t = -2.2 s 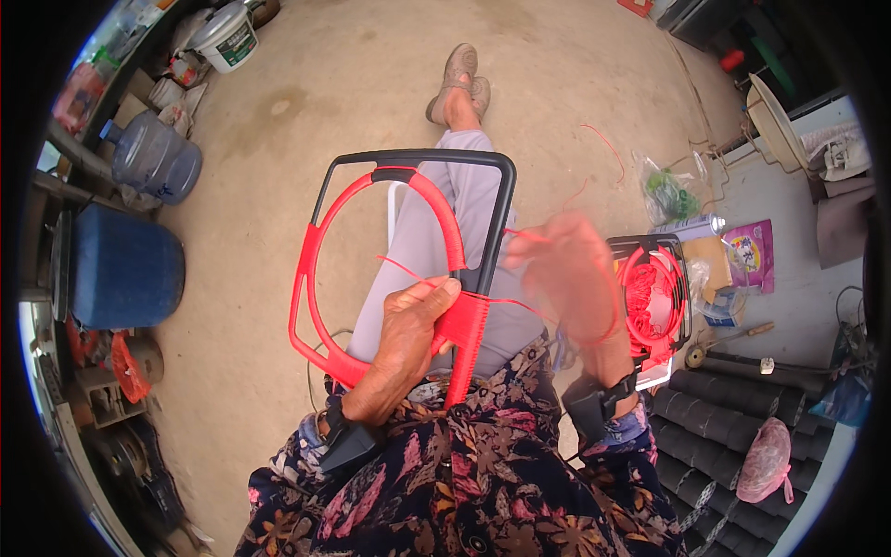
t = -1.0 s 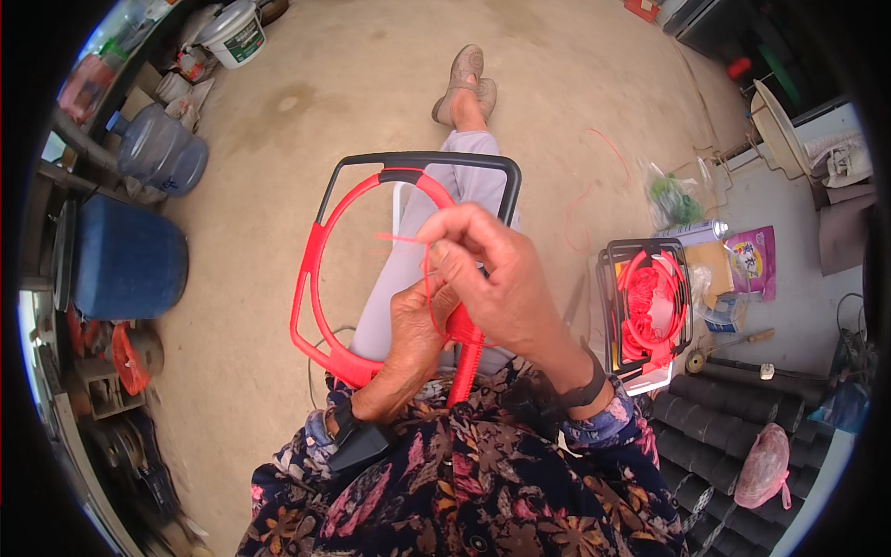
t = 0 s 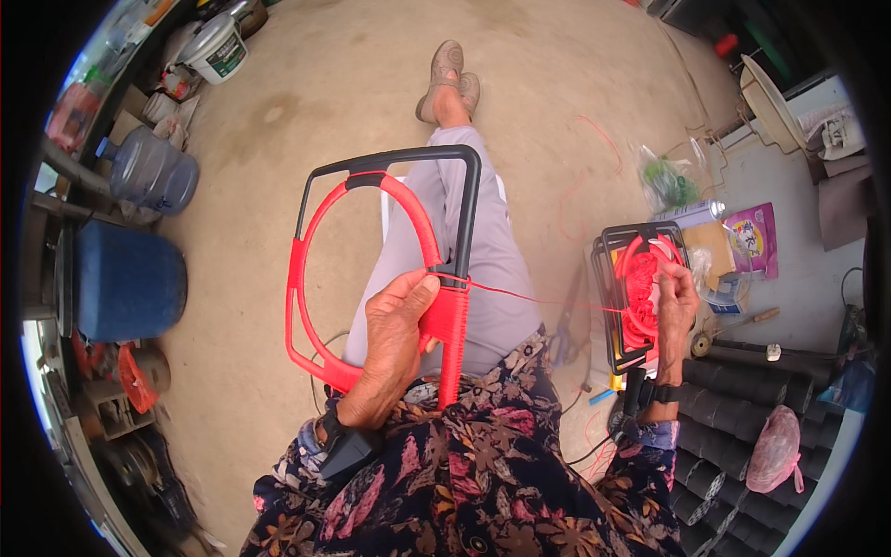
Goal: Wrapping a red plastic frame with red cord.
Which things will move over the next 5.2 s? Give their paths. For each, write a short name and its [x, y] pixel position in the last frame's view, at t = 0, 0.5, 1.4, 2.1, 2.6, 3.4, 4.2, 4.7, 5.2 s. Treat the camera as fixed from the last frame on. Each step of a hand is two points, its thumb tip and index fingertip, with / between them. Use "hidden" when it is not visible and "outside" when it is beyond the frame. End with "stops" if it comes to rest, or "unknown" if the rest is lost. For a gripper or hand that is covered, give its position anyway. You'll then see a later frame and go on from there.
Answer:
red cord: [529, 298] [470, 290] [496, 299] [496, 303] [499, 291] [499, 289] [496, 292] [491, 304] [490, 307]
right hand: [664, 275]/[665, 267] [489, 296]/[493, 321] [512, 311]/[532, 334] [507, 323]/[525, 347] [540, 272]/[531, 300] [551, 263]/[541, 290] [561, 263]/[548, 291] [549, 267]/[539, 299] [534, 269]/[530, 302]

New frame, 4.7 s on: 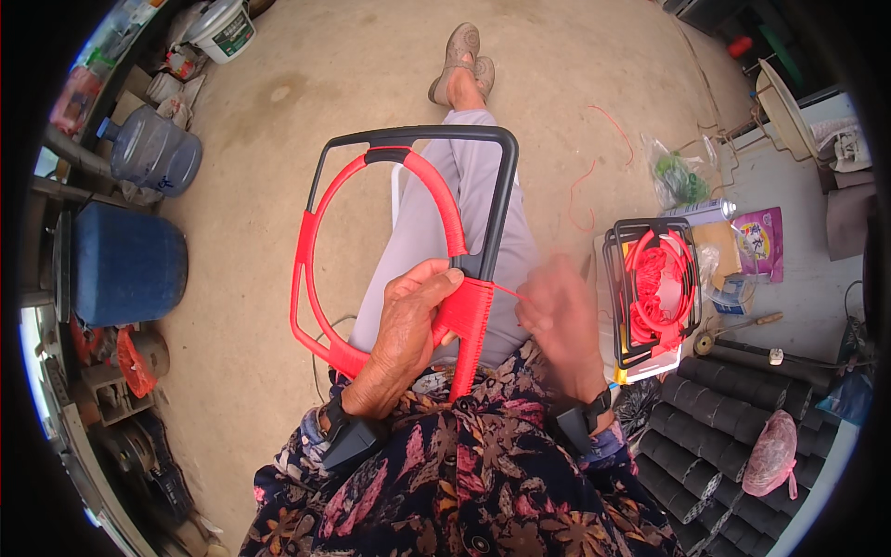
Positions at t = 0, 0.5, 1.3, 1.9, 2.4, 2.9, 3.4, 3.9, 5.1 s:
red and black plastic frame: [457, 244] [461, 247] [450, 242] [453, 242] [458, 243] [446, 244] [447, 243] [434, 244] [439, 243]
red cord: [508, 291] [507, 295] [512, 282] [512, 286] [531, 280] [490, 295] [486, 301] [482, 308] [490, 296]
left hand: [454, 272]/[460, 273] [457, 273]/[466, 277] [454, 272]/[457, 276] [450, 271]/[453, 274] [456, 273]/[463, 276] [445, 278]/[459, 276] [451, 276]/[459, 256] [429, 274]/[442, 269] [440, 277]/[446, 266]
right hand: [569, 256]/[558, 289] [554, 258]/[547, 291] [569, 270]/[559, 296] [554, 279]/[549, 303] [641, 267]/[623, 270] [488, 247]/[471, 261] [466, 253]/[452, 256] [482, 289]/[461, 280] [512, 280]/[500, 288]

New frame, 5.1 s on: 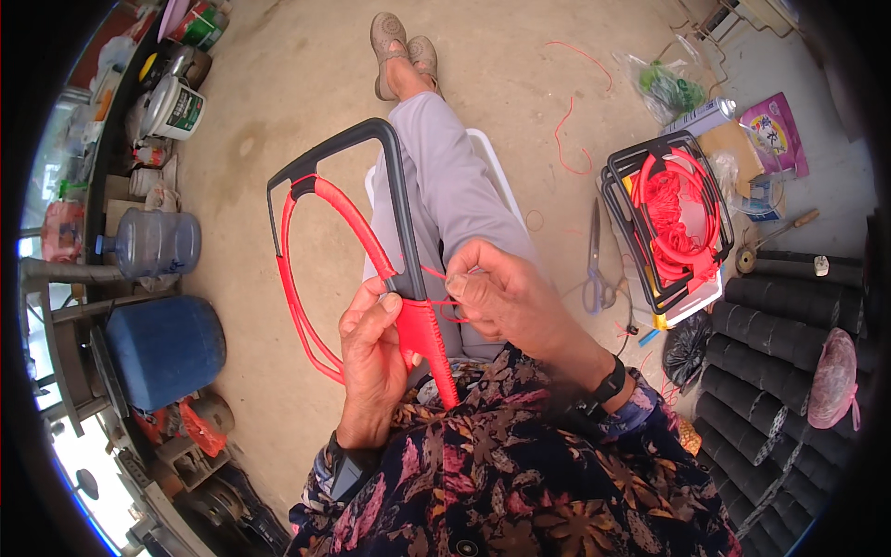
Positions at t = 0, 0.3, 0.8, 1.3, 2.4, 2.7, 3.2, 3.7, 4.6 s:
red and black plastic frame: [381, 262] [367, 257] [279, 296] [262, 309] [455, 226] [443, 231] [447, 237] [441, 238] [405, 241]
red cord: [443, 302] [435, 299] [367, 304] [378, 337] [429, 277] [429, 278] [508, 278] [514, 295] [478, 284]
left hand: [390, 296]/[398, 280] [376, 287]/[383, 277] [280, 316]/[297, 303] [269, 348]/[293, 332] [451, 294]/[447, 259] [445, 290]/[449, 263] [445, 286]/[448, 269] [442, 287]/[444, 270] [413, 284]/[407, 260]
right hand: [458, 281]/[457, 288] [457, 284]/[457, 294] [414, 269]/[422, 273] [433, 284]/[438, 285] [452, 275]/[441, 269] [462, 279]/[455, 271] [517, 321]/[507, 306] [508, 275]/[493, 249] [553, 265]/[555, 270]

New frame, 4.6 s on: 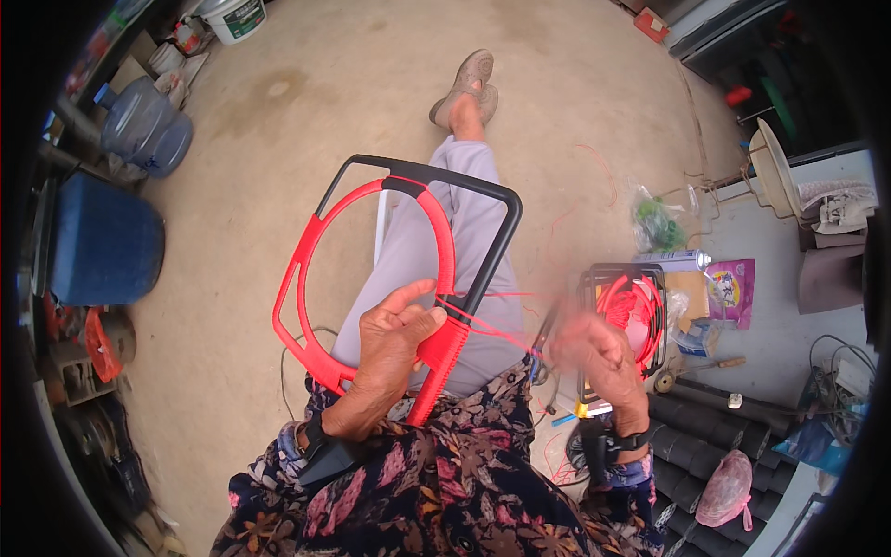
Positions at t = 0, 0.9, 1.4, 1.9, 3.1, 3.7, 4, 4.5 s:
red and black plastic frame: [445, 272] [448, 277] [454, 286] [449, 285] [413, 304] [386, 306] [407, 306] [436, 293]
red cord: [498, 333] [472, 332] [478, 353] [476, 374] [457, 385] [464, 412] [452, 376] [477, 364]
left hand: [442, 312]/[434, 287] [439, 316]/[439, 305] [437, 324]/[443, 322] [436, 320]/[440, 320] [408, 343]/[417, 339] [384, 350]/[397, 343] [408, 362]/[419, 341] [443, 349]/[443, 330]
right hand: [566, 339]/[562, 343] [481, 346]/[471, 346] [480, 362]/[487, 387] [476, 330]/[477, 339] [470, 392]/[459, 377] [458, 380]/[451, 370] [460, 386]/[454, 373] [482, 365]/[479, 350]

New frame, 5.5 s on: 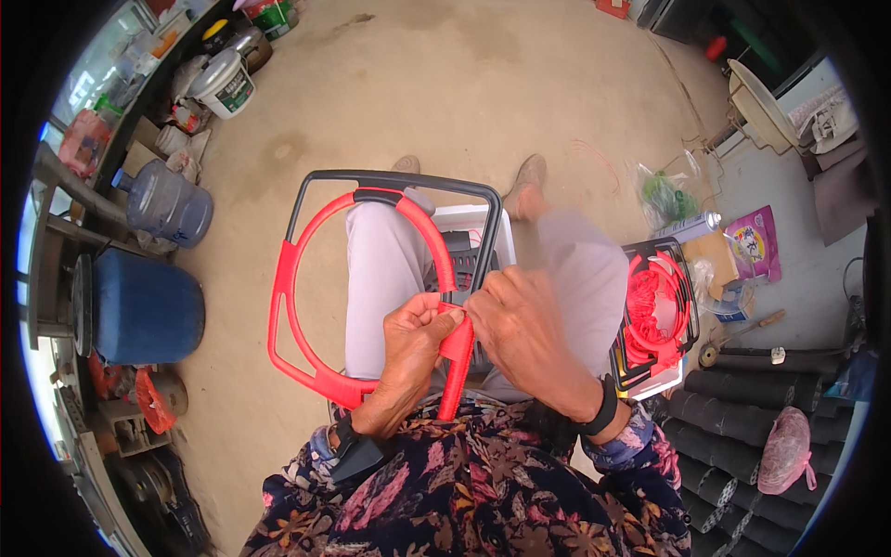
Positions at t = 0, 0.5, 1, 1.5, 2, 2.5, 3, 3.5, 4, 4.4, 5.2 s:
red and black plastic frame: [445, 276] [455, 275] [463, 274] [466, 277] [468, 284] [467, 284] [460, 287] [446, 278] [452, 282] [468, 275] [470, 283]
red cord: [464, 309] [462, 296] [469, 318] [599, 284] [401, 160] [414, 221] [409, 282] [547, 316] [493, 303] [429, 287] [438, 295]
left hand: [457, 310]/[457, 305] [464, 308]/[466, 298] [470, 311]/[470, 304] [472, 311]/[469, 304] [472, 316]/[467, 318] [469, 318]/[472, 317] [462, 317]/[468, 314] [448, 309]/[455, 311] [458, 311]/[464, 311] [448, 297]/[467, 305] [456, 294]/[474, 308]
right hand: [480, 319]/[484, 314] [478, 307]/[481, 299] [488, 350]/[501, 344] [771, 247]/[781, 256] [382, 76]/[388, 66] [538, 291]/[535, 288] [506, 344]/[501, 344] [638, 291]/[638, 285] [478, 252]/[470, 243] [487, 286]/[485, 274] [472, 322]/[456, 297]

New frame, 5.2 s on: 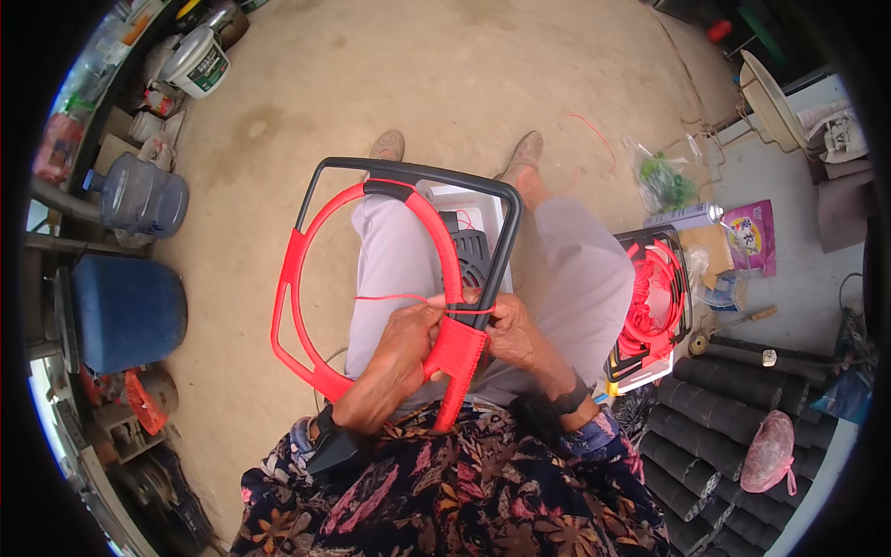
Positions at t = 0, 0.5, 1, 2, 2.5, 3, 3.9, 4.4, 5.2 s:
red and black plastic frame: [452, 281] [443, 284] [438, 292] [433, 292] [461, 285] [427, 292] [426, 292] [420, 298] [432, 288]
red cord: [418, 298] [478, 303] [516, 384] [495, 384] [567, 383] [540, 375] [522, 380] [390, 468] [548, 310]
left hand: [438, 294]/[457, 308] [432, 309]/[443, 321] [449, 346]/[454, 325] [464, 337]/[471, 338] [489, 331]/[490, 332] [460, 332]/[462, 330] [452, 337]/[462, 322] [454, 349]/[455, 329] [455, 325]/[465, 327]
right hand: [456, 326]/[437, 301] [504, 337]/[504, 333] [617, 417]/[609, 407] [551, 477]/[539, 464] [624, 442]/[622, 421] [634, 416]/[637, 416] [667, 410]/[652, 396] [479, 516]/[474, 508] [659, 278]/[654, 270]

